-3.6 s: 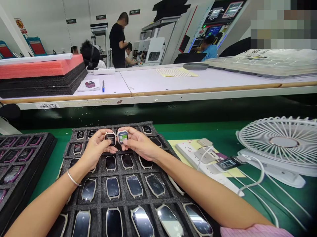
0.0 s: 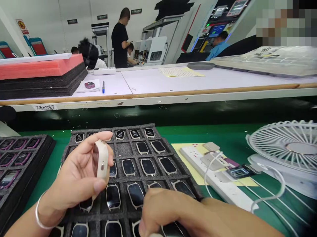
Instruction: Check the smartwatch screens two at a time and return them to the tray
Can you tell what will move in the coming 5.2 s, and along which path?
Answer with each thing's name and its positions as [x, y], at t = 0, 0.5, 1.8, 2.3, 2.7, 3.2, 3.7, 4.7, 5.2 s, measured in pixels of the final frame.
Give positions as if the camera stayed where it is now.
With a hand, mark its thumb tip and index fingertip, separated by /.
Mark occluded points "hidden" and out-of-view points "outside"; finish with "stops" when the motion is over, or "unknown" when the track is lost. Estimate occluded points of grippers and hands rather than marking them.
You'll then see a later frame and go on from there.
silver smartwatch body: [102, 162] [102, 138] [104, 140] [105, 140] [106, 139] [107, 141] stops
silver smartwatch body: [156, 235] [122, 138] [128, 138] [128, 139] [128, 137] [128, 138] [127, 139] [128, 141] [126, 142]
left hand: [108, 182]/[110, 134] [111, 142]/[106, 127] [96, 129]/[104, 132] [98, 130]/[106, 130] [99, 130]/[107, 130] [99, 131]/[108, 131] [113, 148]/[109, 130] [111, 144]/[113, 133] [108, 140]/[110, 132]
right hand: outside/[128, 236] [127, 144]/[118, 130] [131, 128]/[125, 134] [132, 127]/[123, 133] [132, 128]/[124, 131] [129, 131]/[124, 131] [126, 147]/[122, 132] [124, 145]/[123, 136] [126, 136]/[122, 135]

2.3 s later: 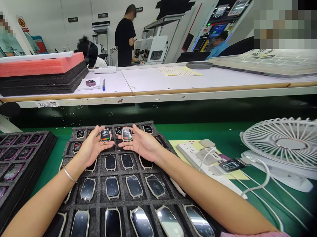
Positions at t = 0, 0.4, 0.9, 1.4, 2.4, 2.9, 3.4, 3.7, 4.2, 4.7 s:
silver smartwatch body: [105, 135] [106, 135] [107, 136] [109, 135] [111, 138] [109, 137] [99, 99] [91, 54] [85, 38] [93, 48]
silver smartwatch body: [127, 134] [127, 133] [127, 134] [126, 134] [127, 136] [126, 137] [124, 97] [125, 48] [125, 37] [126, 46]
left hand: [99, 126]/[106, 126] [99, 126]/[107, 126] [99, 126]/[108, 127] [112, 142]/[110, 126] [111, 138]/[112, 129] [108, 135]/[110, 128] [96, 89]/[101, 88] [82, 31]/[91, 35] [72, 7]/[87, 18] [101, 65]/[97, 30]
right hand: [131, 124]/[123, 129] [131, 124]/[123, 127] [128, 127]/[123, 127] [125, 142]/[122, 128] [124, 139]/[122, 131] [126, 131]/[121, 130] [125, 86]/[118, 87] [130, 24]/[120, 23] [133, 2]/[120, 11] [131, 61]/[120, 26]

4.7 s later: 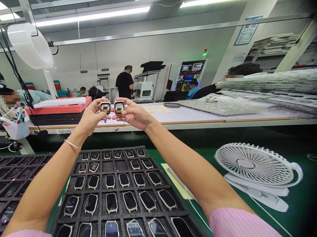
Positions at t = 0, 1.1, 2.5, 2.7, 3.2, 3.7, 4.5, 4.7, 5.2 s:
silver smartwatch body: [105, 109] [108, 154] [110, 160] [110, 159] [110, 158] [110, 159] [108, 157] [109, 160] [109, 166]
silver smartwatch body: [119, 108] [118, 155] [120, 159] [120, 158] [121, 158] [121, 157] [122, 157] [124, 158] [121, 165]
left hand: [108, 115]/[107, 102] [110, 158]/[110, 149] [113, 160]/[112, 156] [112, 162]/[112, 155] [110, 159]/[110, 151] [108, 156]/[110, 153] [113, 163]/[109, 152] [111, 166]/[110, 157] [113, 168]/[111, 160]
right hand: [122, 114]/[117, 101] [120, 157]/[115, 149] [119, 160]/[117, 155] [121, 164]/[117, 154] [122, 163]/[118, 153] [122, 163]/[118, 152] [122, 163]/[120, 151] [123, 165]/[120, 155] [133, 158]/[138, 162]

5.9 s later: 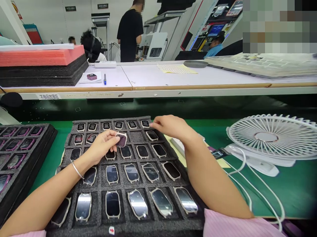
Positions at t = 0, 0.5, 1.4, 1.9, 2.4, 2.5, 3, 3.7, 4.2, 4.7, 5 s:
silver smartwatch body: [121, 140] [109, 133] [106, 135] [105, 135] [105, 135] [106, 136] [105, 135] [106, 135] [106, 135] [106, 135] [109, 133]
silver smartwatch body: [152, 135] [147, 125] [118, 134] [118, 135] [119, 136] [119, 136] [119, 136] [120, 137] [120, 136] [119, 136] [124, 132]
left hand: [123, 137]/[119, 137] [118, 137]/[114, 129] [112, 138]/[110, 129] [112, 136]/[110, 128] [113, 137]/[111, 129] [112, 137]/[111, 129] [113, 137]/[111, 129] [113, 137]/[111, 129] [113, 137]/[111, 129] [114, 136]/[111, 128] [110, 129]/[110, 125]
right hand: [148, 125]/[153, 130] [142, 130]/[147, 128] [121, 138]/[114, 130] [122, 140]/[113, 132] [123, 140]/[113, 133] [123, 140]/[114, 133] [123, 140]/[114, 133] [123, 140]/[113, 133] [124, 140]/[114, 133] [123, 139]/[114, 133] [124, 128]/[118, 125]

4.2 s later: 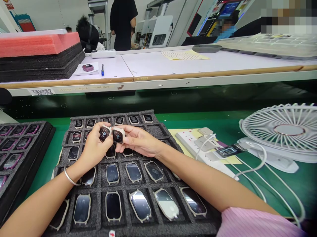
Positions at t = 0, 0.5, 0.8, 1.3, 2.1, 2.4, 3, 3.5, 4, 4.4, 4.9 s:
silver smartwatch body: [104, 133] [104, 133] [107, 131] [111, 130] [104, 132] [104, 132] stops
silver smartwatch body: [118, 135] [118, 135] [124, 129] [126, 130] [120, 131] [121, 131] [121, 133] stops
left hand: [112, 135]/[110, 126] [113, 134]/[110, 125] [108, 126]/[108, 121] [108, 125]/[109, 120] [112, 134]/[107, 124] [111, 135]/[109, 125] [109, 135]/[108, 124] [111, 137]/[111, 126] stops
right hand: [123, 139]/[112, 131] [122, 138]/[112, 130] [124, 124]/[117, 122] [126, 121]/[121, 121] [123, 132]/[116, 122] [124, 135]/[117, 126] [126, 136]/[114, 126] stops

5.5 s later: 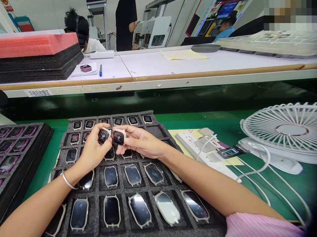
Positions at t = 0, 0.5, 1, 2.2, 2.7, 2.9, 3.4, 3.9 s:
silver smartwatch body: [104, 136] [104, 136] [108, 133] [109, 135] stops
silver smartwatch body: [119, 137] [119, 138] [125, 129] [124, 133] stops
right hand: [124, 140]/[112, 130] [125, 142]/[113, 131] [124, 127]/[120, 123] [122, 138]/[119, 127] [122, 142]/[119, 127] [122, 131]/[119, 128] [121, 135]/[119, 128] [122, 137]/[119, 128]

